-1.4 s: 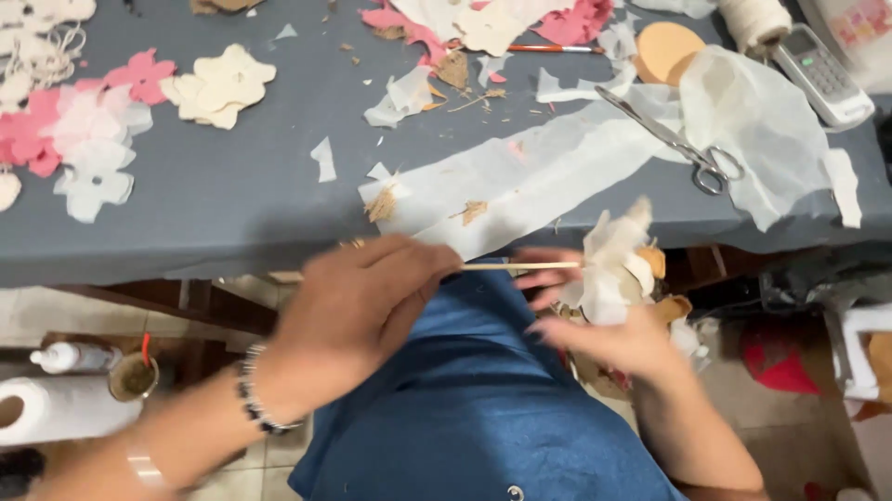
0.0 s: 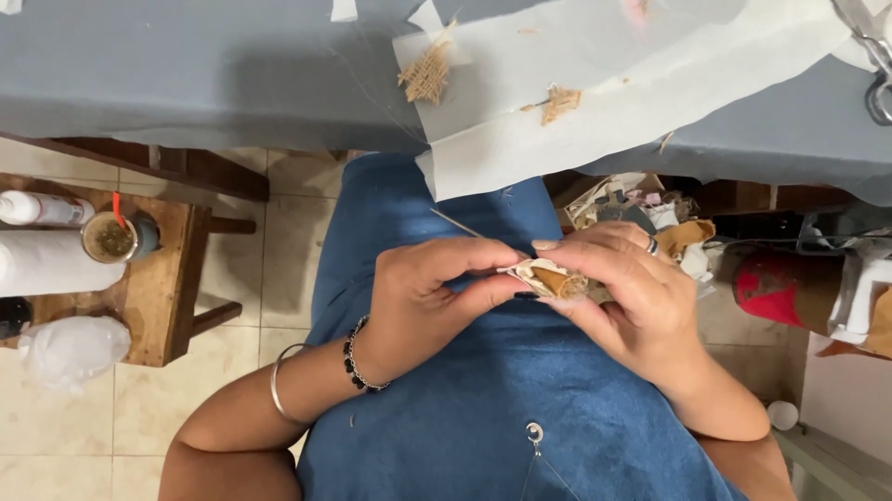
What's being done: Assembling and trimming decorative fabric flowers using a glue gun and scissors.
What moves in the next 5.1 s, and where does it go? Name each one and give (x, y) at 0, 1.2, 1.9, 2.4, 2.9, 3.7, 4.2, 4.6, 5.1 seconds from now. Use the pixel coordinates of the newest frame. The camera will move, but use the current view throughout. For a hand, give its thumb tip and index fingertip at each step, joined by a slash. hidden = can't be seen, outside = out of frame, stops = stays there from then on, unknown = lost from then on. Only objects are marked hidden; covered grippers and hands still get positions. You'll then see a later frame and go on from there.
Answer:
cream fabric flower on a wooden skewer: (555, 280) (543, 261) (559, 286) (565, 283) (562, 275) (548, 280) (537, 244) (542, 256) (541, 268)
left hand: (525, 286)/(522, 264) (507, 268)/(516, 252) (525, 271)/(535, 264) (521, 281)/(535, 259) (530, 283)/(538, 261) (534, 291)/(537, 273) (519, 264)/(513, 235) (527, 275)/(532, 238) (531, 274)/(532, 251)
right hand: (545, 293)/(552, 250) (561, 324)/(619, 203) (537, 359)/(584, 210) (574, 314)/(618, 230) (598, 284)/(595, 253) (567, 285)/(573, 279) (544, 273)/(556, 200) (560, 271)/(568, 227) (557, 270)/(561, 236)

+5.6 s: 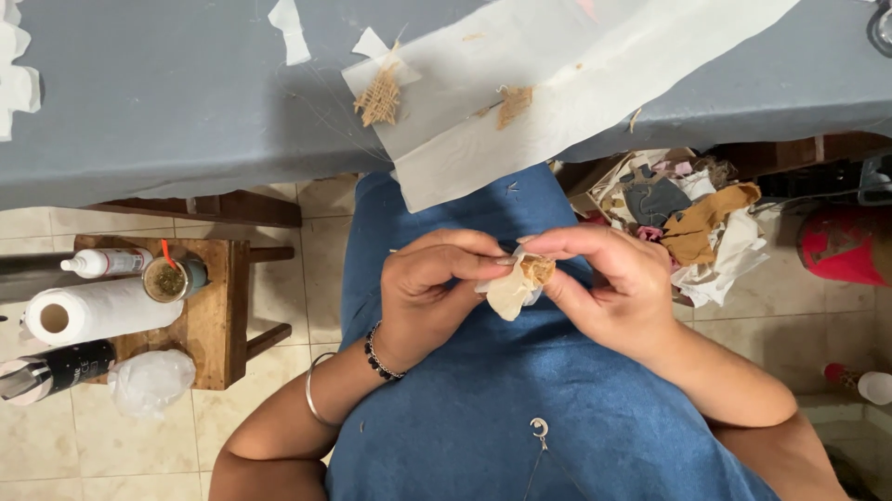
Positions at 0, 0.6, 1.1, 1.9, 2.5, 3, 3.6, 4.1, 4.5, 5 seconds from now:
cream fabric flower on a wooden skewer: (519, 281) (522, 273) (518, 283) (493, 290) (503, 296) (511, 294) (509, 290) (515, 299) stops
left hand: (508, 279)/(508, 264) (500, 271)/(513, 247) (489, 266)/(500, 251) (509, 291)/(506, 242) (503, 279)/(515, 237) (511, 291)/(519, 246) (494, 288)/(499, 256) (501, 287)/(511, 270) (504, 292)/(516, 278) (509, 291)/(519, 273)
right hand: (529, 269)/(530, 241) (547, 271)/(547, 217) (518, 290)/(511, 235) (538, 272)/(533, 205) (550, 256)/(547, 210) (542, 257)/(551, 218) (547, 264)/(541, 248) (545, 253)/(548, 255) (548, 252)/(547, 250) (552, 246)/(552, 245)

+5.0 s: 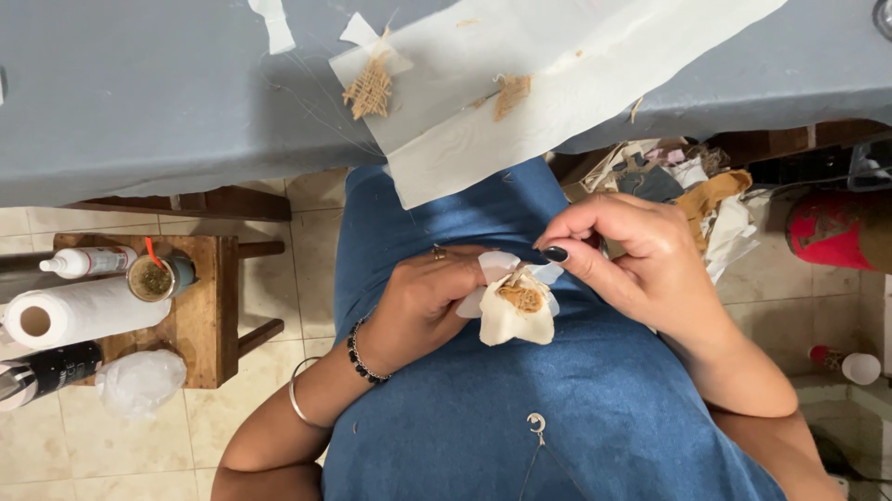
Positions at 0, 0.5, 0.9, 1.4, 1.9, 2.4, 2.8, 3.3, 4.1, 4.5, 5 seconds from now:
cream fabric flower on a wooden skewer: (514, 299) (467, 298) (472, 291) (504, 290) (486, 240) (466, 185) (452, 198) (428, 219) outside outside outside
left hand: (505, 290)/(514, 271) (460, 297)/(476, 264) (469, 295)/(477, 269) (489, 287)/(492, 278) (451, 267)/(454, 238) (435, 242)/(422, 188) (455, 265)/(419, 154) (455, 284)/(366, 150) (278, 206)/(192, 128) (166, 72)/(179, 56) (296, 119)/(308, 126)
right hand: (549, 244)/(548, 242) (766, 191)/(754, 184) outside/(887, 186) (686, 215)/(676, 206) (514, 271)/(497, 228) (484, 262)/(473, 254) (488, 260)/(482, 247) (494, 255)/(480, 244) outside outside outside

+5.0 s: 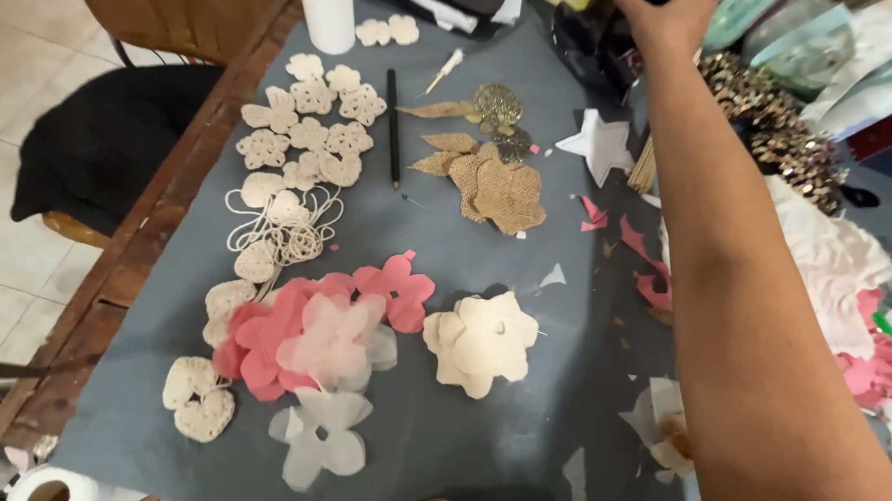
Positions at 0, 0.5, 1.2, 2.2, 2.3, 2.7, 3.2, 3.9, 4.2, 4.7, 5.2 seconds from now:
black smartphone with beaded strap: hidden (651, 8) (569, 452) (562, 424) (557, 422) stops
left hand: (497, 492)/(493, 487) outside outside outside/(504, 431) outside/(503, 429) outside/(496, 430) outside/(494, 428) outside/(500, 432) stops
right hand: outside outside outside/(610, 393) (672, 368)/(699, 328) (651, 408)/(648, 414) outside/(554, 470) outside/(584, 479) outside/(573, 451) outside outside outside

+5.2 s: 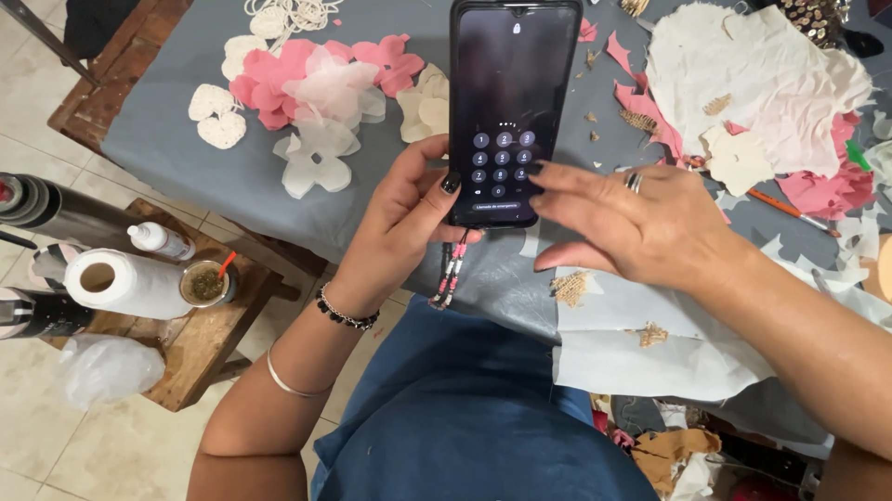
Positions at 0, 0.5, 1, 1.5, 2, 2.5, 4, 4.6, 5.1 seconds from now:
black smartphone with beaded strap: (511, 111) (508, 111) (505, 112) (509, 113) (504, 115) (500, 115) (439, 212) (448, 203) (448, 203)
left hand: (458, 178)/(469, 142) (467, 212)/(471, 141) (460, 222)/(471, 144) (458, 221)/(464, 144) (455, 221)/(467, 147) (454, 222)/(463, 144) (404, 302)/(383, 216) (380, 315)/(373, 291) (379, 314)/(367, 276)
right hand: (531, 272)/(545, 195) (545, 228)/(521, 235) (545, 224)/(522, 237) (556, 225)/(531, 233) (542, 241)/(530, 246) (543, 239)/(531, 245) (517, 304)/(500, 263) (483, 322)/(456, 238) (494, 236)/(446, 206)

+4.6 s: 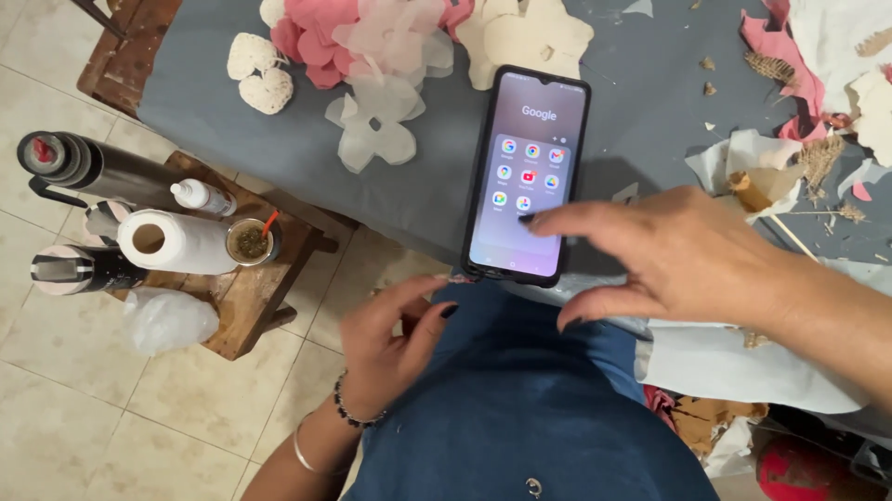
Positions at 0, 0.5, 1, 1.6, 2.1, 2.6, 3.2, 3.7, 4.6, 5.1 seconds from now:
left hand: (448, 307)/(442, 283) (445, 305)/(435, 265) (459, 298)/(447, 247) (460, 296)/(455, 250) (460, 299)/(452, 251) (458, 297)/(451, 249) (455, 294)/(453, 247) (453, 295)/(447, 249) (466, 306)/(445, 261) (489, 382)/(480, 375)
right hand: (570, 327)/(542, 228) (583, 223)/(529, 188) (549, 309)/(513, 210) (595, 380)/(560, 284) (603, 365)/(570, 255) (566, 278)/(538, 182) (620, 197)/(579, 179) (620, 183)/(559, 141) (660, 205)/(628, 175) (662, 200)/(645, 153)

